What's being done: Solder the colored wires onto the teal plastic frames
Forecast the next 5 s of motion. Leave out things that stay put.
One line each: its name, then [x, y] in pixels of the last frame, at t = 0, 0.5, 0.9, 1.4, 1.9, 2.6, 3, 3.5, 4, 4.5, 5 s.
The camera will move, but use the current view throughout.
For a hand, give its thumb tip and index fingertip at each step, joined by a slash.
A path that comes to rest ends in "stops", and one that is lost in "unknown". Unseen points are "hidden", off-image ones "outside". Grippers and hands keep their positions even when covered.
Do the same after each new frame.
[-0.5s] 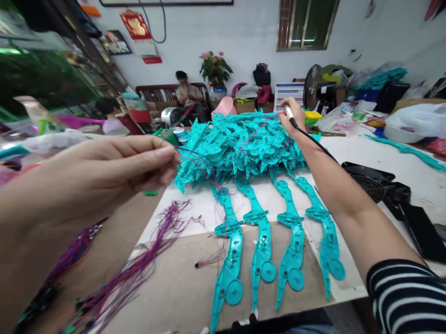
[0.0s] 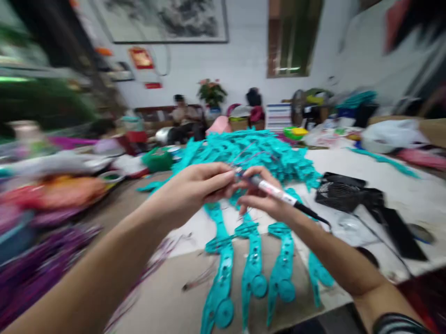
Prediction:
white soldering iron: [273, 191] [353, 256] [295, 239] [261, 222] [265, 246] [266, 250] [270, 251] [294, 263] [293, 276] [293, 278] [292, 282]
red and blue wire set: [233, 186] [268, 249] [251, 254] [244, 243] [244, 239] [244, 234] [246, 233] [248, 224] stops
left hand: [236, 177]/[224, 192] [241, 252]/[233, 261] [234, 280]/[232, 277] [245, 273]/[251, 279] [254, 265]/[254, 277] [250, 258]/[254, 260] [253, 252]/[254, 257] [247, 251]/[248, 255] [247, 256]/[249, 258] stops
right hand: [234, 202]/[243, 178] [318, 250]/[314, 233] [276, 238]/[274, 230] [249, 217]/[243, 217] [246, 253]/[247, 240] [248, 248]/[248, 238] [249, 247]/[251, 237] [273, 254]/[269, 250] [271, 264]/[265, 263] [270, 266]/[265, 266] [270, 270]/[263, 267]

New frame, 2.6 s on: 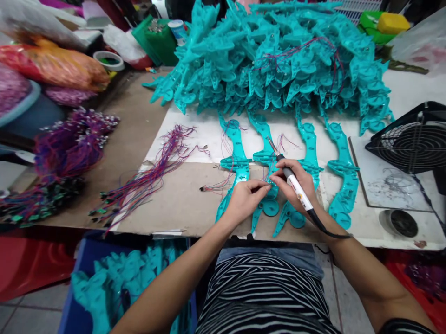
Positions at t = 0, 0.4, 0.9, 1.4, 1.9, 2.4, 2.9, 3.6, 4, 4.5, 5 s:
white soldering iron: [295, 186] [301, 189] [334, 212] [323, 221] [322, 223] [319, 226] [340, 209] [288, 182] [322, 196] [325, 210] [324, 211]
red and blue wire set: [270, 162] [274, 161] [275, 153] [274, 153] [273, 153] [274, 153] [275, 152] [277, 148] stops
left hand: [271, 187]/[274, 190] [278, 183]/[275, 188] [268, 180]/[267, 183] [266, 184]/[267, 186] [265, 185]/[266, 186] [265, 184]/[266, 186] [266, 184]/[267, 186] [268, 181]/[269, 179] stops
right hand: [274, 178]/[275, 168] [276, 177]/[280, 168] [305, 194]/[300, 187] [296, 201]/[289, 198] [295, 202]/[289, 200] [293, 205]/[287, 201] [309, 187]/[304, 178] [272, 172]/[262, 164] [294, 179]/[288, 172] [300, 192]/[294, 191] [299, 194]/[292, 193]

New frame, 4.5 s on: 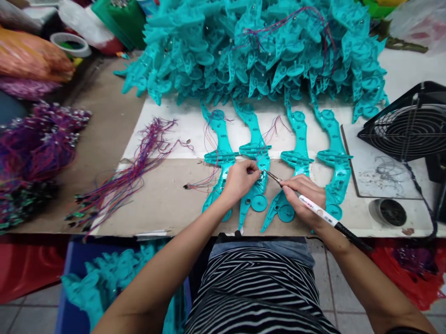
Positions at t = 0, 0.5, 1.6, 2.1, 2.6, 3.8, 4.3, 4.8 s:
white soldering iron: [310, 205] [309, 207] [346, 202] [352, 199] [362, 204] [301, 196] [343, 191] [331, 170]
red and blue wire set: [263, 139] [263, 140] [264, 140] [266, 137] [246, 143] [225, 143] stops
red and blue wire set: [294, 14] [294, 14] [294, 14] [294, 14] [294, 14] [294, 14] [298, 29] [299, 19]
teal plastic frame: [257, 152] [257, 152] [257, 152] [257, 153] [229, 160] [206, 157] stops
teal plastic frame: [299, 160] [299, 160] [299, 160] [299, 160] [299, 160] [283, 169] stops
left hand: [258, 172]/[258, 173] [257, 173]/[258, 173] [258, 172]/[258, 174] [268, 180]/[259, 160] [236, 197]/[232, 174] [216, 111]/[214, 105] [347, 69]/[335, 65] [353, 40]/[350, 43]
right hand: [285, 187]/[278, 187] [284, 189]/[277, 189] [318, 180]/[313, 173] [332, 176]/[325, 168] [340, 180]/[333, 170] [287, 184]/[285, 169] [324, 172]/[325, 160] [320, 169]/[319, 157]

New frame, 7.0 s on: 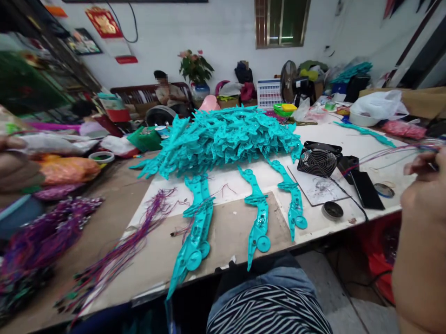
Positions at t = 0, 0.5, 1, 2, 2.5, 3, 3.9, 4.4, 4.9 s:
white soldering iron: hidden [412, 118] [323, 164] [305, 180] [269, 192] [279, 231] [287, 219] [300, 233] [301, 234]
red and blue wire set: hidden [335, 130] [221, 144] [254, 190] [243, 193] [246, 189] [251, 183] [255, 182] [252, 187]

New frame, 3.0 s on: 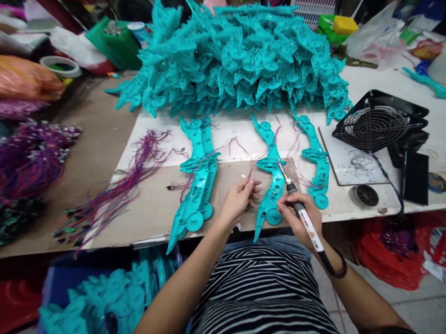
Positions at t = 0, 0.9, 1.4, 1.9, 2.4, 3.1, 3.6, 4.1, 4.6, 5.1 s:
white soldering iron: [304, 217] [323, 210] [332, 226] [332, 227] [329, 227] [321, 232] [318, 232] [325, 234] [322, 233] [388, 226]
red and blue wire set: [268, 153] [275, 146] [277, 145] [275, 150] [275, 148] [275, 147] [276, 148] [276, 149] [276, 149] [279, 143]
left hand: [256, 181]/[261, 185] [265, 186]/[267, 190] [274, 184]/[273, 188] [271, 179]/[269, 181] [274, 185]/[275, 187] stops
right hand: [279, 206]/[285, 200] [307, 199]/[299, 183] [308, 206]/[301, 201] [309, 206]/[304, 200] [305, 207]/[303, 201] [299, 211]/[295, 205] [299, 212]/[295, 205] [302, 212]/[299, 205] [301, 212]/[298, 204] [367, 200]/[365, 192]

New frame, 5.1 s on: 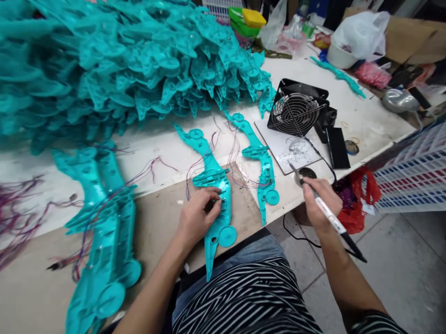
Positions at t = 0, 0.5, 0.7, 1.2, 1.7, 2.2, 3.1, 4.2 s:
white soldering iron: [323, 207] [327, 176] [328, 174] [324, 195] [269, 237] [272, 238] [268, 243] [274, 233]
red and blue wire set: [208, 153] [200, 150] [201, 149] [194, 155] [194, 157] [193, 156] [193, 157] [189, 157]
teal plastic frame: [213, 179] [204, 184] stops
left hand: [219, 200]/[219, 204] [215, 205]/[214, 209] [214, 205]/[214, 208] [213, 206]/[214, 209] [214, 207]/[215, 210] [215, 207]/[216, 210] [215, 207]/[216, 209] [200, 202]/[206, 204]
right hand: [304, 187]/[300, 180] [310, 162]/[307, 160] [310, 161]/[306, 160] [298, 177]/[294, 172] [245, 225]/[238, 221] [247, 225]/[239, 221] [244, 228]/[236, 224] [251, 218]/[243, 212]

